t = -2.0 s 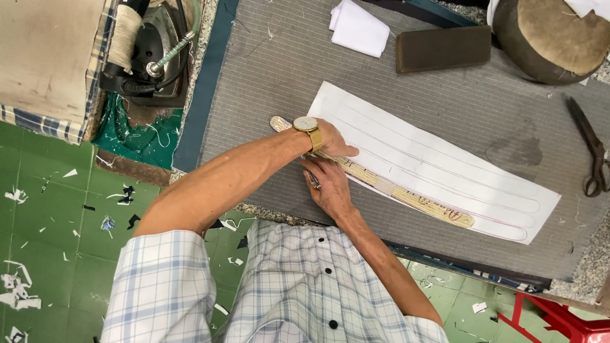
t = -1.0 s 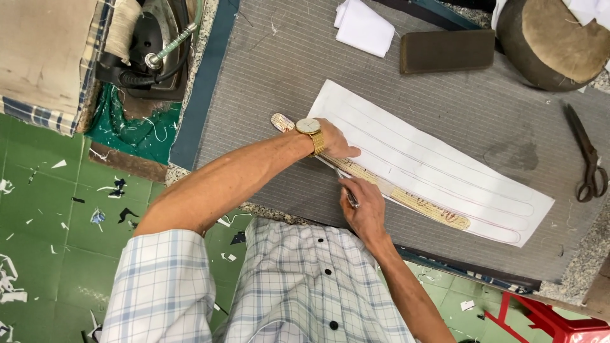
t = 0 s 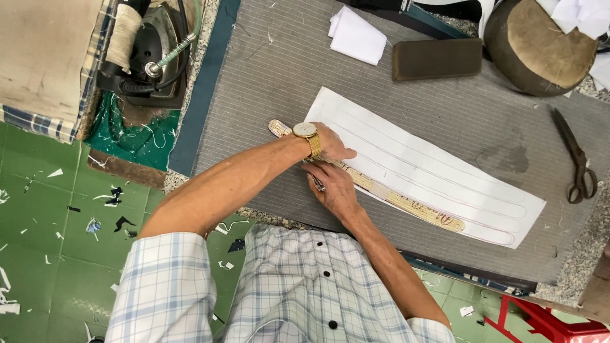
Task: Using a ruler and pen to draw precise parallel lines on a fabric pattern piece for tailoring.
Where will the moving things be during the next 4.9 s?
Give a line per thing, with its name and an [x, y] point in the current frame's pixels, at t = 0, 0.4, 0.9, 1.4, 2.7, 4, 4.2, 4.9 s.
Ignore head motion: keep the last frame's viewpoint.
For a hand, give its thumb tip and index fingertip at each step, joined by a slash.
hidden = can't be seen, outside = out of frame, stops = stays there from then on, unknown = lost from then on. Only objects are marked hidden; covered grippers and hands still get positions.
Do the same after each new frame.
long curved wooden ruler: [364, 182] [364, 182] [362, 181] [366, 181] [367, 180] [373, 166] stops
silver pen: [316, 180] [314, 178] [408, 221] [408, 199] [406, 193] [411, 183] stops
left hand: [357, 151]/[332, 146] [355, 154]/[330, 146] [350, 157]/[327, 148] [296, 156]/[304, 137] [290, 139]/[299, 130] [314, 156]/[319, 135] [315, 157]/[316, 131] [302, 149]/[296, 121]
right hand: [308, 174]/[302, 166] [306, 173]/[301, 167] [402, 211]/[395, 203] [390, 206]/[399, 195] [388, 201]/[396, 189] [395, 188]/[404, 178] stops

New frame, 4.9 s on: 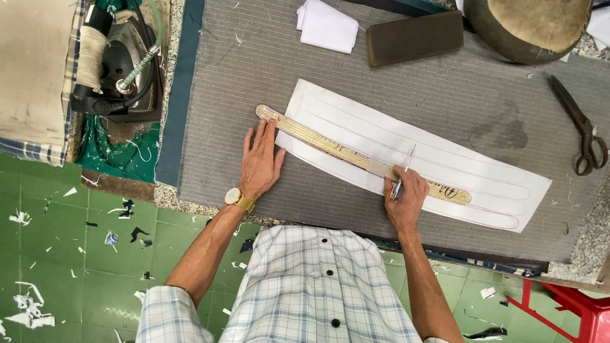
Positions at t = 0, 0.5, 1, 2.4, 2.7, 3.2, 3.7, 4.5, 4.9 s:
silver pen: [403, 172] [403, 172] [403, 171] [403, 173] [403, 173] [403, 173] [404, 172] [335, 122] [304, 111]
left hand: [284, 150]/[274, 122] [295, 153]/[295, 131] [302, 157]/[301, 137] [312, 162]/[310, 140] [311, 162]/[310, 139] [312, 161]/[309, 141] [313, 164]/[310, 142] [317, 174]/[316, 146] [318, 173]/[315, 146]
right hand: [387, 180]/[394, 169] [387, 180]/[394, 169] [386, 180]/[394, 168] [386, 181]/[394, 169] [386, 181]/[394, 170] [386, 181]/[395, 170] [387, 181]/[395, 170] [330, 122]/[324, 117] [297, 113]/[294, 109]

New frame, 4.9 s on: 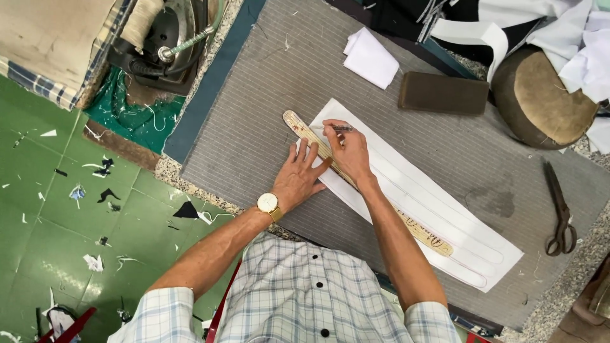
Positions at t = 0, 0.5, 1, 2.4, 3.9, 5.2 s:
silver pen: [332, 128] [376, 170] [357, 199] [348, 203] [385, 215] [406, 214]
left hand: [324, 188]/[329, 162] [325, 188]/[329, 162] [323, 165]/[326, 161] [358, 162]/[338, 147] [357, 219]/[369, 191] [349, 209]/[354, 180]
right hand: [326, 127]/[322, 123] [367, 172]/[365, 167] [351, 193]/[347, 185] [343, 199]/[341, 191] [375, 221]/[377, 206] [388, 217]/[398, 205]

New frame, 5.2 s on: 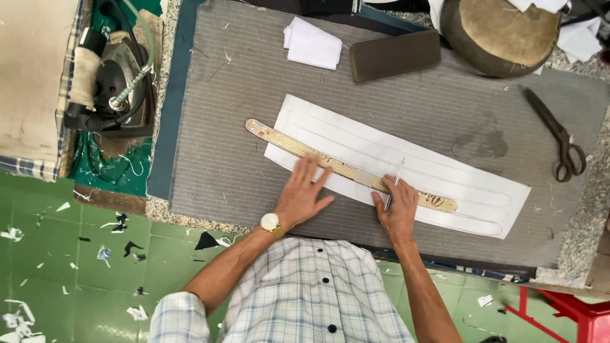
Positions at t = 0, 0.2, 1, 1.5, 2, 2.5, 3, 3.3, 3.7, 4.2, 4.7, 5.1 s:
long curved wooden ruler: [350, 172] [352, 171] [356, 159] stops
silver pen: [394, 185] [393, 183] [397, 170] [398, 168] [398, 170] [397, 169] [399, 169] [399, 166] [398, 167] [377, 160] [360, 152] [351, 174]
left hand: [335, 196]/[332, 167] [309, 181]/[301, 150] [307, 165]/[301, 135] [299, 156]/[287, 124] [298, 159]/[289, 128] [299, 162]/[289, 130] [304, 165]/[299, 136] [305, 166]/[301, 137] [309, 164]/[302, 138] [304, 161]/[301, 139] [298, 163]/[301, 139] [290, 151]/[300, 141]
right hand: [378, 193]/[384, 179] [372, 191]/[381, 178] [379, 177]/[385, 165] [380, 174]/[387, 163] [379, 177]/[386, 166] [379, 177]/[386, 166] [380, 176]/[386, 165] [381, 175]/[386, 163] [380, 175]/[386, 163] [369, 165]/[363, 154] [345, 162]/[347, 150] [345, 172]/[336, 162]

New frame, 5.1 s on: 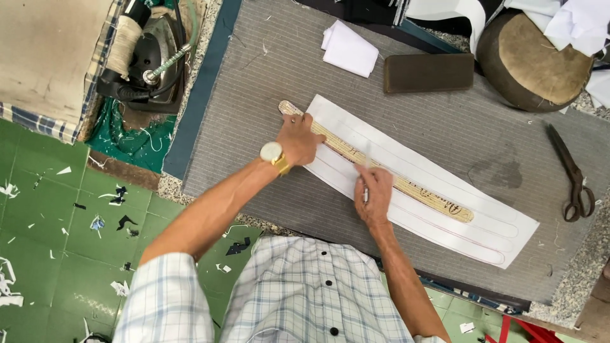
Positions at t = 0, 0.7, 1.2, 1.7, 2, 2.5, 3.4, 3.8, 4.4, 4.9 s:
long curved wooden ruler: [373, 168] [375, 169] [373, 168] [374, 167] [371, 167] [370, 167] [372, 165] [369, 178] [376, 172] [382, 158]
silver pen: [366, 181] [317, 161] [355, 178] [357, 135] [336, 119] [328, 114] [410, 184] [400, 196] [406, 188] [414, 177]
left hand: [309, 150]/[320, 142] [353, 134]/[321, 131] [345, 139]/[318, 136] [330, 162]/[324, 140] [327, 164]/[323, 140] [326, 165]/[322, 140] [328, 164]/[324, 139] [325, 172]/[322, 146] [326, 172]/[324, 142] [332, 155]/[326, 123]
right hand: [360, 178]/[353, 168] [309, 156]/[308, 148] [352, 178]/[348, 171] [352, 135]/[348, 128] [330, 120]/[325, 115] [322, 114]/[318, 111] [395, 190]/[401, 175] [387, 201]/[391, 189] [394, 193]/[398, 183] [400, 180]/[405, 170]

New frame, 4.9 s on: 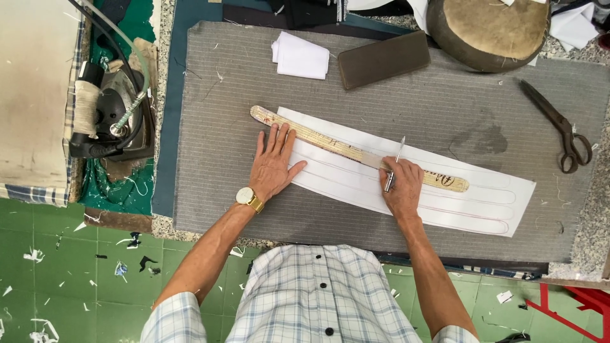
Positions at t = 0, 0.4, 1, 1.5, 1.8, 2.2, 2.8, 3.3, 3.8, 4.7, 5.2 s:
silver pen: [395, 165] [396, 162] [397, 161] [397, 161] [396, 161] [397, 160] [396, 157] [317, 120] [296, 110] [324, 163] [298, 160]
left hand: [307, 163]/[294, 133] [301, 157]/[291, 128] [283, 146]/[283, 116] [280, 146]/[284, 118] [299, 157]/[301, 133] [303, 160]/[301, 136] [304, 161]/[302, 136] [305, 166]/[302, 137] [306, 166]/[301, 136] [308, 141]/[303, 129] [327, 130]/[305, 128]
right hand: [382, 171]/[384, 161] [383, 169]/[385, 159] [383, 167]/[385, 157] [384, 169]/[385, 158] [383, 169]/[385, 158] [384, 168]/[385, 156] [383, 164]/[384, 152] [310, 120]/[308, 115] [290, 112]/[288, 110] [319, 165]/[313, 157] [285, 154]/[284, 149]

